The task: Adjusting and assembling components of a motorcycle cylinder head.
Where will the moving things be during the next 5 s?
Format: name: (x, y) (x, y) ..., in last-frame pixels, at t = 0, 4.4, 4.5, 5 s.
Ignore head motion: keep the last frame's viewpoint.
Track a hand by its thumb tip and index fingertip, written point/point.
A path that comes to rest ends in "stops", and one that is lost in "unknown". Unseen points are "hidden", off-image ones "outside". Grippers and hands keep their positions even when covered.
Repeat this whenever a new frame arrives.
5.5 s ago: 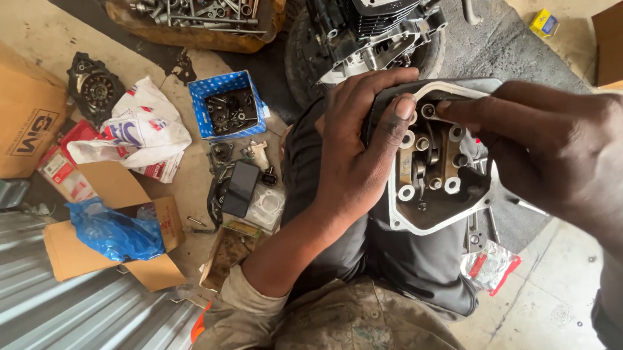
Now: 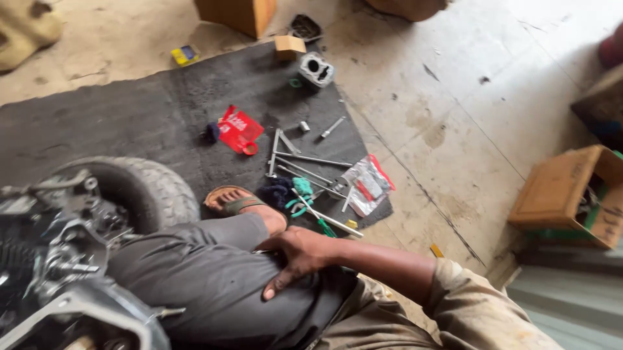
motorcycle cylinder head: (83, 319) outside outside outside
left hand: (55, 320)/(36, 310) outside outside outside
right hand: (272, 298)/(256, 252) (228, 166)/(224, 164) (222, 185)/(212, 172) (226, 224)/(213, 204)

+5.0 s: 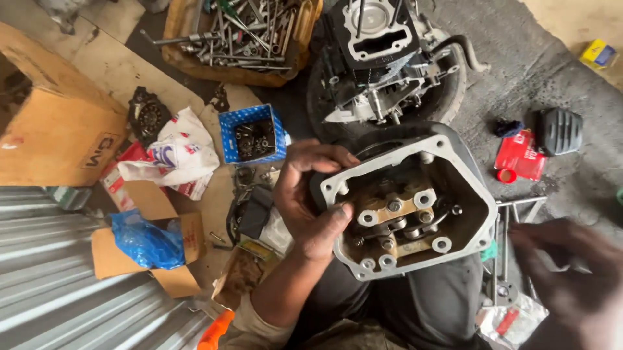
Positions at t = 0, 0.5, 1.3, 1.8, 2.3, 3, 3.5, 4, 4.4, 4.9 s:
motorcycle cylinder head: (409, 206) (392, 215) (387, 182) (378, 219) (396, 191) (390, 196) (392, 189) (396, 186) stops
small steel ring spanner: hidden (498, 233) hidden hidden hidden hidden (399, 171) (415, 178) (412, 181) (407, 183)
left hand: (348, 206)/(334, 171) (350, 218)/(334, 184) (388, 152)/(416, 98) (348, 258)/(301, 205) (363, 211)/(321, 197) (372, 215)/(318, 192) (380, 217)/(325, 185) (389, 229)/(334, 179) (393, 231)/(335, 188) (387, 243)/(331, 195)
right hand: (502, 248)/(516, 226) (452, 216)/(450, 194) (429, 226)/(455, 165) (418, 156)/(395, 115) (518, 182)/(487, 136) (443, 185)/(409, 159) (423, 218)/(393, 175) (427, 197)/(425, 126) (405, 209)/(412, 131) (426, 194)/(405, 121)

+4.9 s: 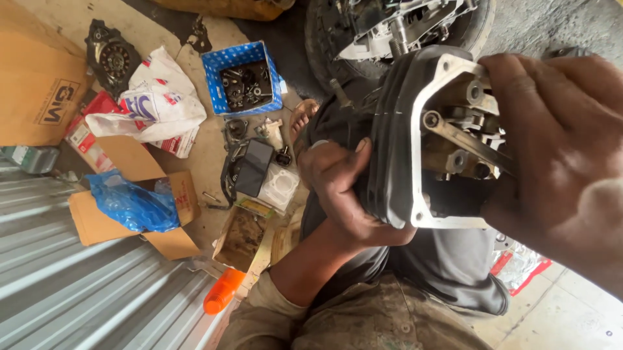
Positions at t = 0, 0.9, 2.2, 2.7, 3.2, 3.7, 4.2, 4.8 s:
motorcycle cylinder head: (448, 141) (471, 165) (480, 165) (493, 169) (495, 169) (503, 165) (499, 167) (526, 208)
small steel ring spanner: (469, 144) hidden (531, 135) (526, 122) (528, 124) (527, 124) hidden hidden
round-headed tappet adjusting tool: hidden hidden (283, 126) (470, 120) (475, 109) (478, 129) hidden hidden
left hand: (418, 209)/(362, 148) (418, 207)/(359, 165) (300, 132)/(284, 93) (482, 135)/(485, 111) (481, 114)/(476, 109) (507, 159)/(499, 113) (497, 143)/(535, 129) outside/(519, 195)
right hand: (486, 159)/(498, 56) (544, 164)/(533, 114) (506, 165)/(498, 133) (518, 191)/(481, 123) (503, 188)/(483, 129) (496, 185)/(482, 123) (506, 159)/(508, 122) (521, 166)/(518, 131)

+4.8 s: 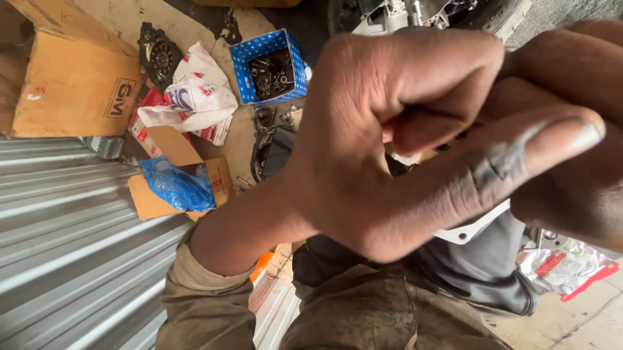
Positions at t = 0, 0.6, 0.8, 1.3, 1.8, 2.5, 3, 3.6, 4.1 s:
motorcycle cylinder head: (462, 190) (466, 179) (466, 165) (447, 149) (440, 137) (430, 138) (435, 135) (425, 137) (428, 129)
small steel ring spanner: hidden hidden hidden (440, 92) (434, 88) (437, 86) (430, 88) (443, 110) (454, 127)
round-headed tappet adjusting tool: hidden hidden hidden (392, 107) (380, 102) (375, 109) (377, 97) (384, 86) hidden
left hand: (538, 164)/(416, 175) (513, 166)/(383, 159) (494, 184)/(408, 165) (436, 133)/(388, 92) (391, 127)/(382, 75) (390, 122)/(395, 73) (379, 102)/(396, 67) (379, 108)/(418, 88) (316, 108)/(327, 63)
right hand: (486, 145)/(467, 108) (500, 151)/(467, 97) (489, 134)/(463, 89) (471, 101)/(458, 69) (472, 103)/(452, 64) (461, 105)/(447, 65) (468, 107)/(446, 62) (457, 145)/(456, 90) (443, 131)/(440, 88)

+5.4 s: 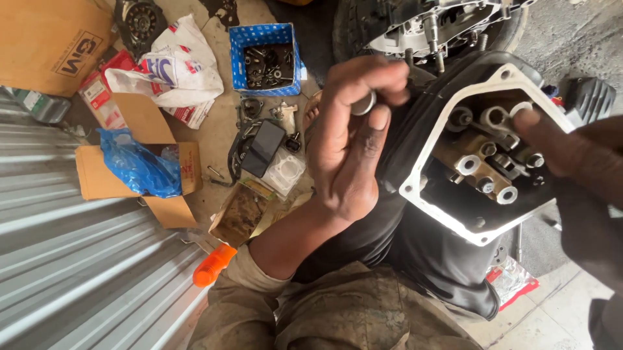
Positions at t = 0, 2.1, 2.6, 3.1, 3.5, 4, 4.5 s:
motorcycle cylinder head: (484, 151) (492, 149) (493, 142) (489, 149) (501, 133) (468, 144) (463, 146)
small steel ring spanner: (504, 126) hidden hidden hidden hidden (504, 139) (503, 139)
round-headed tappet adjusting tool: (361, 102) (452, 118) (457, 115) hidden hidden hidden hidden
left hand: (377, 112)/(391, 76) (482, 161)/(457, 109) (457, 116)/(469, 100) (447, 123)/(509, 106) (500, 174)/(535, 149) (393, 116)/(409, 83) (425, 153)/(423, 77)

